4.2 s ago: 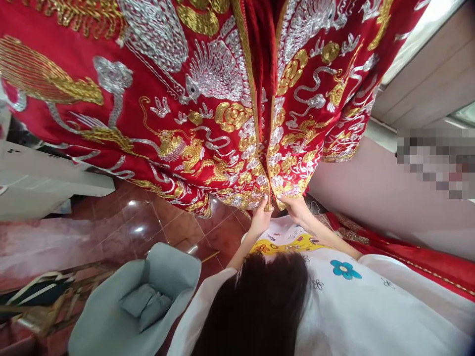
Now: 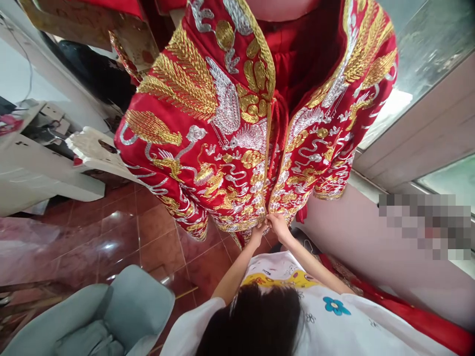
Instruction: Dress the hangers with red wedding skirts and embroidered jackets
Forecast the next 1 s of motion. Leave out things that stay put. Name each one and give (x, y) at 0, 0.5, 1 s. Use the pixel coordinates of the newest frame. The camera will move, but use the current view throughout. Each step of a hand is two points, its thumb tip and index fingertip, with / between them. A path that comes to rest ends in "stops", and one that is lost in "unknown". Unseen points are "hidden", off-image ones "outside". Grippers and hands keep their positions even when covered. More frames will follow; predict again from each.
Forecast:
left hand: (265, 218)/(267, 217) (271, 224)/(273, 229) (269, 222)/(268, 221)
right hand: (265, 211)/(263, 219) (268, 219)/(268, 229) (267, 213)/(268, 221)

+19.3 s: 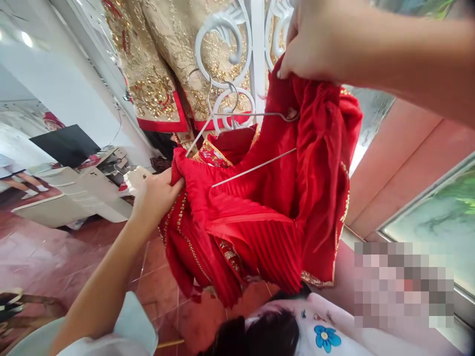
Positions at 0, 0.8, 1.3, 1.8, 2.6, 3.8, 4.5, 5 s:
red pleated wedding skirt with gold embroidery: (260, 213) (254, 231) (257, 220) (253, 224) (255, 206) (240, 207) (249, 221) (247, 220)
white wire hanger: (232, 143) (232, 150) (239, 156) (231, 154) stops
left hand: (183, 178)/(175, 189) (258, 175)/(255, 174) (267, 182)/(272, 180) (258, 169)/(266, 174) (262, 164)/(260, 175) (260, 168)/(258, 178) (244, 177)/(247, 180) (176, 172)/(184, 182)
right hand: (276, 75)/(290, 69) (275, 139)/(268, 125) (302, 61)/(304, 44) (256, 179)/(250, 173) (372, 258)/(368, 246) (322, 208)/(321, 202) (305, 148)/(305, 158) (256, 140)/(258, 141)

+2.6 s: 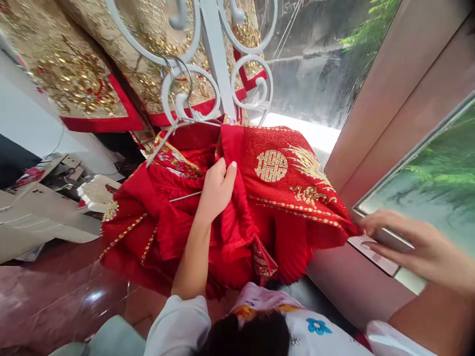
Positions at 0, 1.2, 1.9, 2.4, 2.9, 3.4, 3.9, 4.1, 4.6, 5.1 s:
red pleated wedding skirt with gold embroidery: (234, 213) (215, 217) (229, 229) (225, 230) (214, 234) (221, 233) (214, 235) (210, 234) (211, 219) (211, 218)
left hand: (235, 163)/(235, 175) (233, 168)/(233, 180) (214, 183)/(219, 185) (124, 187)/(139, 197) (142, 174)/(145, 202) (142, 177)/(154, 163) (57, 156)/(98, 161) (81, 153)/(111, 157) (184, 249)/(159, 244) (210, 271)/(211, 278)
right hand: (358, 248)/(353, 236) (305, 203)/(303, 196) (282, 139)/(283, 149) (225, 135)/(228, 135) (226, 146)/(223, 139) (234, 151)/(224, 140) (249, 124)/(248, 123) (243, 132)/(239, 133) (249, 245)/(234, 243) (269, 239)/(267, 230)

